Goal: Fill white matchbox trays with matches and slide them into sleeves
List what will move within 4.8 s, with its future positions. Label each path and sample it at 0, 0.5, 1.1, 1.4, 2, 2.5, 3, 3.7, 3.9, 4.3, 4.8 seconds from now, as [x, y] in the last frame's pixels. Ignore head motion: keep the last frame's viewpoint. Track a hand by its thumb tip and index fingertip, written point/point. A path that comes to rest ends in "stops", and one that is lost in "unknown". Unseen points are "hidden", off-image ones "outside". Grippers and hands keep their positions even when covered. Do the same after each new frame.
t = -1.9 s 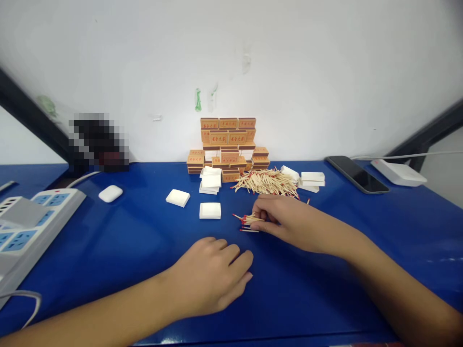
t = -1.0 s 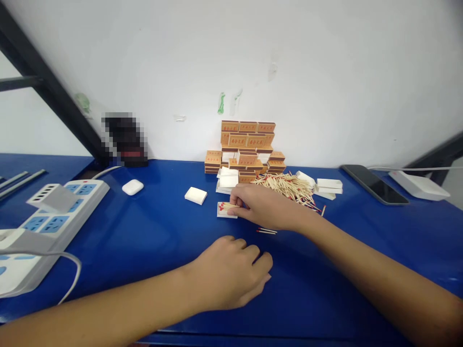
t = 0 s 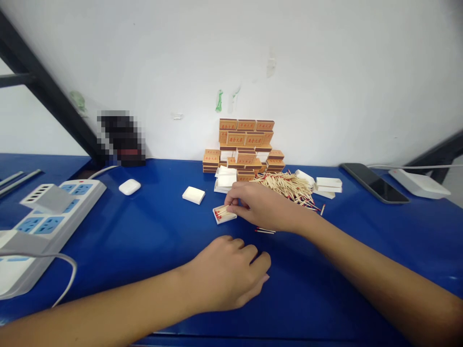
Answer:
white matchbox tray: [224, 214] [225, 213] [229, 212] [237, 212] [239, 215] [241, 215] [242, 212] [243, 215] stops
bunch of red-tipped matches: [224, 213] [225, 212] [232, 213] [243, 211] [245, 213] [247, 213] [250, 211] [251, 216] stops
left hand: [265, 277]/[261, 263] [268, 274]/[259, 265] [231, 220]/[218, 214] [241, 219]/[232, 211] [242, 220]/[235, 211] [243, 221]/[236, 211] [245, 218]/[242, 204] [249, 222]/[245, 207] [250, 223]/[245, 209] [250, 225]/[242, 212] [246, 222]/[240, 210]
right hand: [231, 206]/[231, 212] [233, 203]/[232, 207] [252, 211]/[245, 214] [261, 210]/[258, 215] [262, 210]/[258, 217] [265, 209]/[256, 211] [266, 210]/[260, 213] [263, 213]/[257, 218] [264, 214]/[259, 220] [266, 214]/[256, 220] [279, 221]/[283, 222]

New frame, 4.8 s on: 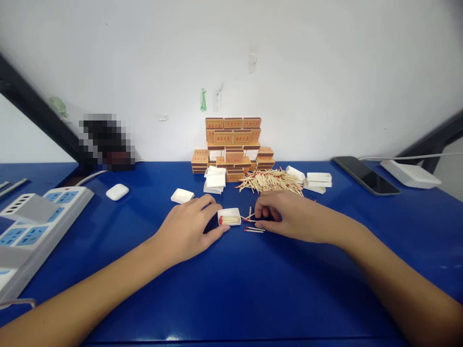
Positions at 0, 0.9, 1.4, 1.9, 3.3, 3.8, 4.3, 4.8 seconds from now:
white matchbox tray: [229, 217] [224, 209] [224, 210] [224, 210] [224, 211] [221, 205] [217, 194] [217, 197]
bunch of red-tipped matches: [229, 220] [224, 212] [224, 213] [224, 213] [224, 214] [221, 209] [218, 197] [218, 199]
small bunch of red-tipped matches: [250, 217] [250, 217] [254, 210] [257, 208] [256, 209] [251, 206] [240, 214] [242, 215]
left hand: [226, 225]/[222, 212] [220, 217]/[216, 206] [220, 217]/[214, 207] [220, 218]/[214, 208] [220, 219]/[214, 209] [217, 214]/[213, 201] [214, 201]/[206, 192] [215, 205]/[208, 196]
right hand: [259, 223]/[263, 224] [256, 212]/[254, 217] [263, 211]/[266, 214] [266, 206]/[270, 210] [262, 205]/[268, 211] [256, 207]/[263, 214] [244, 214]/[250, 219] [248, 216]/[255, 221]

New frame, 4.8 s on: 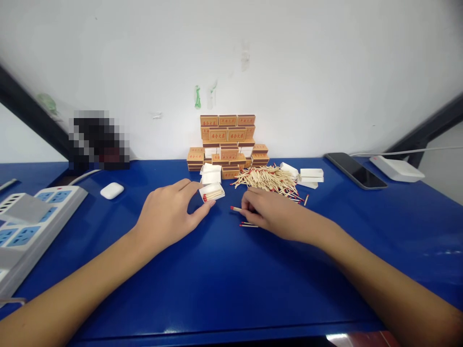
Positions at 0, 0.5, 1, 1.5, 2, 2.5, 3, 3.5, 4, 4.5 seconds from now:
white matchbox tray: [212, 192] [214, 196] [214, 196] [219, 207] [231, 224] [233, 226] [233, 227] [234, 225] [232, 222] [230, 221]
bunch of red-tipped matches: [213, 195] [214, 198] [215, 199] [219, 210] [231, 227] hidden hidden hidden hidden hidden
small bunch of red-tipped matches: [237, 209] [245, 222] [245, 223] [249, 223] [236, 222] [232, 225] [231, 226] hidden hidden hidden
left hand: [210, 200]/[203, 191] [210, 204]/[206, 191] [212, 205]/[207, 192] [215, 214]/[210, 203] [229, 233]/[226, 218] [233, 236]/[228, 223] [233, 235]/[229, 223] [231, 234]/[229, 218] [228, 230]/[225, 216] [226, 228]/[223, 215]
right hand: [242, 211]/[250, 215] [246, 222]/[259, 225] [249, 223]/[257, 226] [248, 226]/[263, 228] [244, 226]/[250, 227] [241, 226]/[245, 229] [238, 228]/[243, 229] [250, 214]/[254, 219] [250, 222]/[255, 226] [247, 220]/[252, 224]

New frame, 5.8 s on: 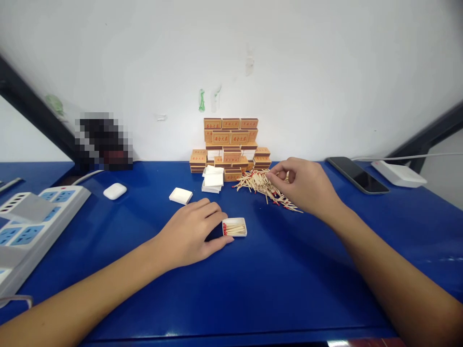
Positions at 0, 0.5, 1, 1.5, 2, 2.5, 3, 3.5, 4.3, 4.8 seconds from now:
white matchbox tray: [234, 227] [235, 234] [235, 233] [233, 230] [238, 235] stops
pair of red-tipped matches: hidden hidden [256, 178] [250, 208] [251, 217] [257, 214] stops
red-tipped match: hidden hidden hidden hidden hidden [266, 198] [268, 199] [249, 215] [256, 212] hidden
left hand: [232, 238]/[228, 220] [231, 245]/[229, 226] [232, 244]/[230, 225] [230, 240]/[228, 222] [235, 244]/[234, 227] [236, 249]/[233, 232] [235, 248]/[233, 231] stops
right hand: [267, 176]/[271, 182] [255, 180]/[262, 183] [259, 180]/[262, 184] [256, 213]/[260, 215] [254, 211]/[253, 216] [270, 194]/[275, 199] [274, 200]/[280, 206] [253, 211]/[256, 217] [266, 197]/[271, 201] [272, 195]/[282, 200]

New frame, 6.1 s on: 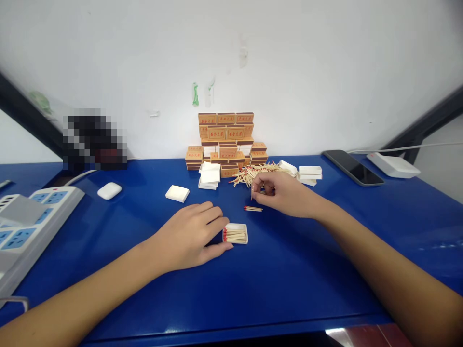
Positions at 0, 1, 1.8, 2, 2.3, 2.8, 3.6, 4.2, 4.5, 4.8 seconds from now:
red-tipped match: [252, 195] [237, 202] [237, 202] [239, 203] [244, 200] [251, 207] hidden hidden hidden hidden
right hand: [254, 196]/[257, 197] [251, 194]/[250, 198] [246, 197]/[237, 203] [243, 198]/[239, 205] [249, 195]/[251, 201] [256, 205]/[261, 209] [261, 214]/[267, 216] [273, 191]/[274, 193] [266, 196]/[265, 197] [262, 186]/[270, 188]

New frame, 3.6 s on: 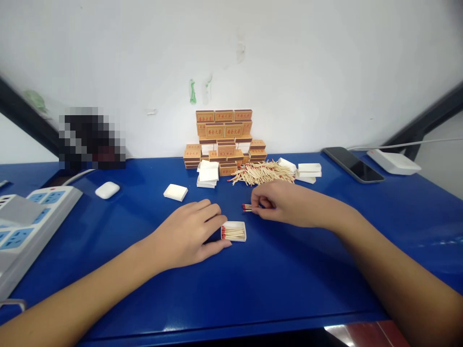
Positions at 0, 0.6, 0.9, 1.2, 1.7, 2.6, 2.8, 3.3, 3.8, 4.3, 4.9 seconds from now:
red-tipped match: hidden hidden hidden [260, 183] [247, 199] [251, 205] hidden hidden hidden hidden hidden
pair of red-tipped matches: hidden hidden hidden hidden hidden hidden hidden [258, 194] [258, 191] [252, 189] [246, 195]
right hand: [258, 212]/[264, 214] [270, 189]/[272, 191] [263, 194]/[262, 195] [259, 184]/[267, 186] [250, 197]/[255, 196] [252, 200]/[258, 204] [251, 197]/[257, 205] [259, 194]/[262, 196] [256, 190]/[262, 193] [251, 187]/[251, 190] [246, 193]/[253, 193]

